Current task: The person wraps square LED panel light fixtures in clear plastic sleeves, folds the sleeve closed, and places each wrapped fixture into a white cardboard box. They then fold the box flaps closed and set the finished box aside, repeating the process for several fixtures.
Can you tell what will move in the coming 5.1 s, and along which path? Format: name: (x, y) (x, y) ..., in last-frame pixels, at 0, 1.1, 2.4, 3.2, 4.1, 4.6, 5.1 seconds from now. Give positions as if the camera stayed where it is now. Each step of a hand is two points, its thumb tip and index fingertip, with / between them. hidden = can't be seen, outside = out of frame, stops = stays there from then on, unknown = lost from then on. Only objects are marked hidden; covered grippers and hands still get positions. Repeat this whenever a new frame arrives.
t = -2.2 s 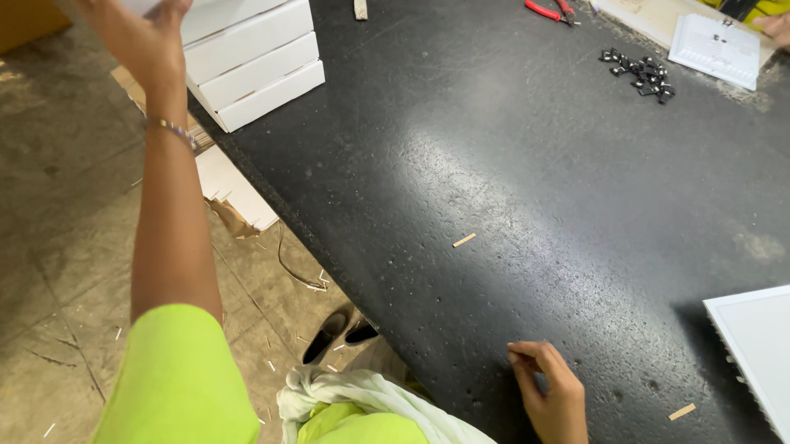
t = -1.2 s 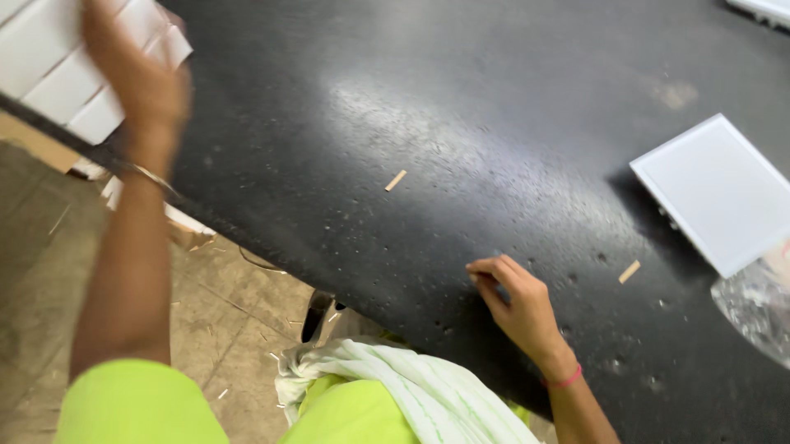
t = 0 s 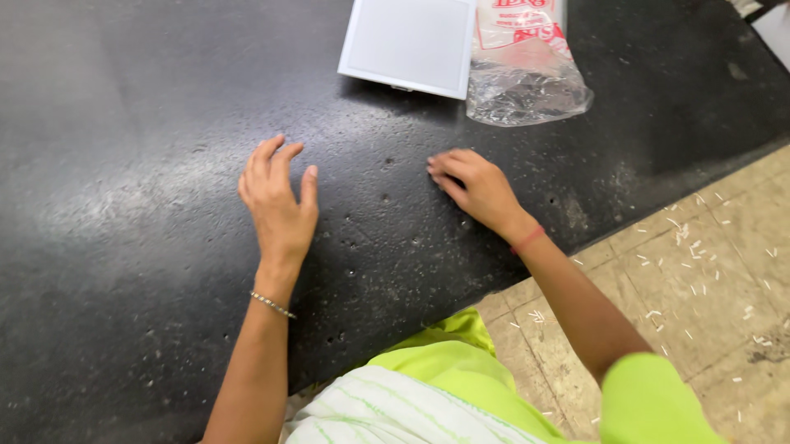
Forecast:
red-printed plastic packet of sleeves: (525, 52) (525, 31) (535, 41) (546, 32) (534, 28) (534, 27) (537, 42)
left hand: (312, 171)/(298, 148) (322, 177)/(320, 166) (510, 145)/(514, 126) (527, 129)/(522, 102) (545, 104)/(545, 67) (530, 84)/(521, 56) (540, 114)/(532, 109)
right hand: (438, 180)/(435, 168) (530, 48)/(523, 40) (524, 118)/(532, 117) (549, 104)/(552, 103) (662, 226)/(650, 234) (675, 203)/(667, 211) unknown

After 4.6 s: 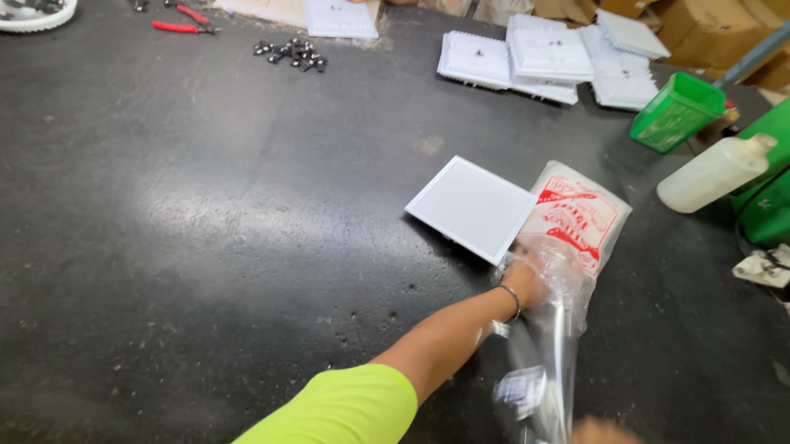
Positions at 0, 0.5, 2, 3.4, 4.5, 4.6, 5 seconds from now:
clear plastic sleeve: (537, 370) hidden (277, 344) (254, 287) (237, 238) (221, 244) (209, 247)
red-printed plastic packet of sleeves: (568, 234) (567, 245) (553, 252) stops
left hand: (554, 275)/(553, 251) (556, 304)/(551, 297) (315, 230)/(318, 225) (184, 178)/(158, 205) (239, 326)/(248, 290) (242, 332)/(252, 293) (208, 336)/(218, 292)

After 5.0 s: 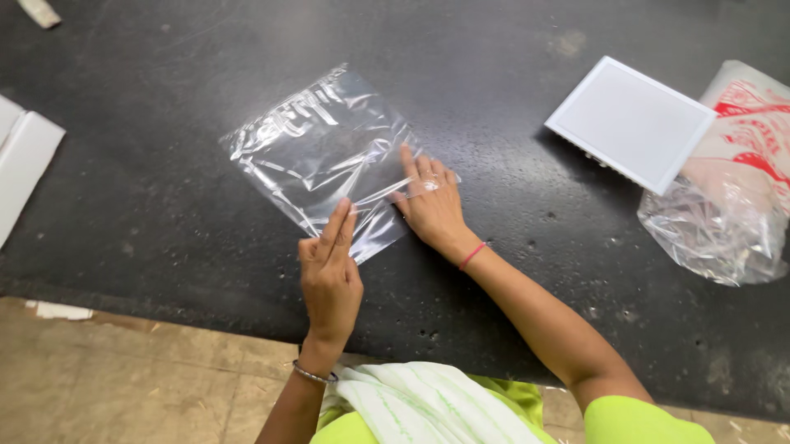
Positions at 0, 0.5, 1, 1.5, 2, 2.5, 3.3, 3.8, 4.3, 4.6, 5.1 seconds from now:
square white LED panel light: (631, 123) (631, 123) (631, 119) (630, 128) (485, 234) (432, 227) (340, 209) (303, 186) (289, 172) (279, 176) (279, 171)
clear plastic sleeve: (336, 164) (345, 156) (334, 170) (329, 172) (313, 180) (293, 187) (287, 191) (280, 186) (282, 188) (286, 190) (289, 170)
left hand: (346, 253)/(357, 212) (356, 239)/(362, 211) (368, 232)/(376, 185) (375, 230)/(384, 183) (379, 253)/(395, 198) (371, 253)/(383, 200) (359, 247)/(373, 199) (359, 247)/(370, 198) (347, 294)/(359, 241) (297, 274)/(279, 214) (318, 222)/(331, 211)
right hand: (388, 197)/(403, 147) (497, 204)/(495, 197) (587, 146)/(596, 126) (733, 105)/(720, 110) (558, 215)/(542, 212) (493, 215)/(478, 212) (407, 203)/(394, 196) (363, 184)/(355, 178) (352, 175)/(347, 166) (350, 171)/(345, 162) (387, 163)/(389, 136)

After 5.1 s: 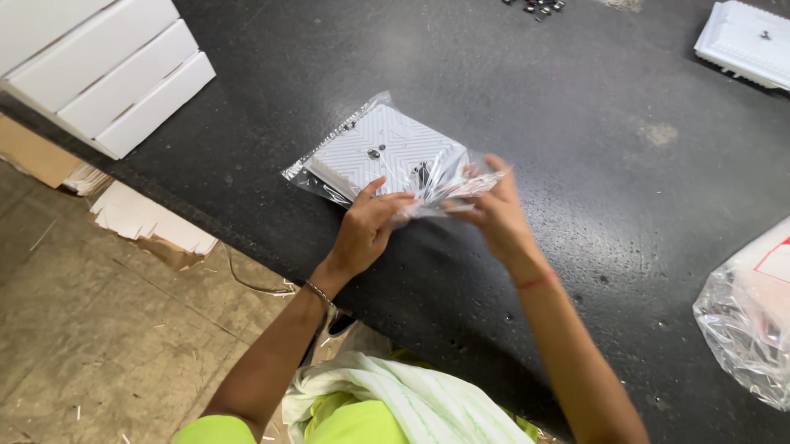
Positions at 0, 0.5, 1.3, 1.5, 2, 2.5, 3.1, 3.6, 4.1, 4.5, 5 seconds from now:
square white LED panel light: (385, 157) (498, 283) (497, 334) (500, 331) (500, 325) (489, 334) (487, 338) (499, 347) (512, 350) (484, 341) (497, 341)
clear plastic sleeve: (389, 160) (503, 246) (497, 304) (506, 303) (509, 299) (496, 316) (492, 320) (506, 332) (521, 333) (497, 332) (497, 336)
left hand: (397, 211)/(413, 205) (418, 150)/(436, 167) (456, 206)/(474, 217) (481, 225)/(471, 178) (501, 209)/(496, 198) (509, 250)/(523, 238) (498, 268)/(500, 245) (518, 325)/(509, 292) (531, 345)/(535, 293) (605, 293)/(630, 278) (506, 276)/(525, 273)
right hand: (472, 182)/(478, 161) (608, 210)/(584, 204) (534, 296)/(510, 278) (538, 270)/(508, 274) (534, 279)/(509, 269) (522, 271)/(504, 266) (520, 275)/(515, 260) (528, 271)/(518, 261) (539, 284)/(516, 269) (532, 284)/(517, 262) (517, 268)/(502, 254)

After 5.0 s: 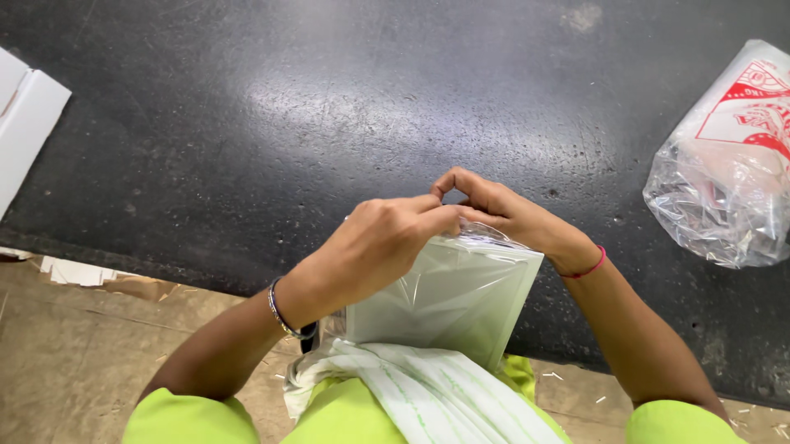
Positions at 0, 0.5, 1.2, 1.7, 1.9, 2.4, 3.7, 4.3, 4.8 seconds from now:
square white LED panel light: (444, 296) (454, 297) (448, 272) (568, 98) (571, 100) (575, 104) (575, 104) (575, 104) (546, 147)
clear plastic sleeve: (444, 290) (452, 290) (448, 269) (570, 95) (571, 98) (577, 104) (577, 104) (577, 104) (546, 147)
white cardboard box with hinged lid: hidden hidden hidden hidden hidden hidden outside (371, 112) (352, 149)
left hand: (436, 227)/(454, 218) (456, 272)/(446, 237) (425, 232)/(406, 171) (356, 221)/(341, 170) (360, 212)/(344, 168) (336, 198)/(335, 177) (564, 234)/(569, 175) (296, 94)/(265, 53) (271, 107)/(264, 74)
right hand: (452, 213)/(435, 201) (455, 215)/(449, 215) (478, 221)/(477, 205) (603, 134)/(603, 136) (621, 154)/(618, 147) outside outside (500, 174)/(501, 141) (576, 168)/(570, 141)

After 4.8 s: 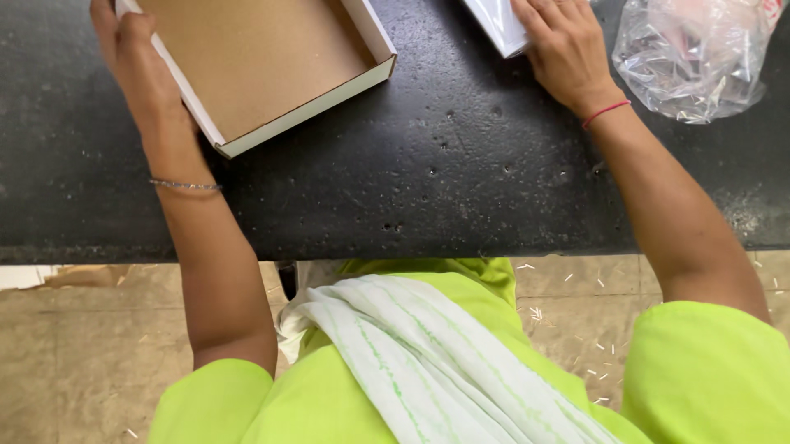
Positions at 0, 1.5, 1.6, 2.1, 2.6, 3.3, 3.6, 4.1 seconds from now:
square white LED panel light: (500, 19) outside outside (330, 36) (330, 36) (330, 36) hidden hidden
clear plastic sleeve: (500, 19) outside outside (330, 36) (330, 36) (330, 36) hidden hidden
white cardboard box with hinged lid: (272, 62) outside (348, 0) (348, 21) (342, 14) (332, 30) (337, 39) (331, 23)
left hand: (143, 16)/outside (283, 30)/outside (280, 38)/outside outside outside outside (209, 19)/outside (297, 150)/(290, 73)
right hand: (535, 41)/(526, 5) (439, 25)/outside (442, 28)/outside outside outside outside (456, 42)/outside (445, 125)/(428, 5)

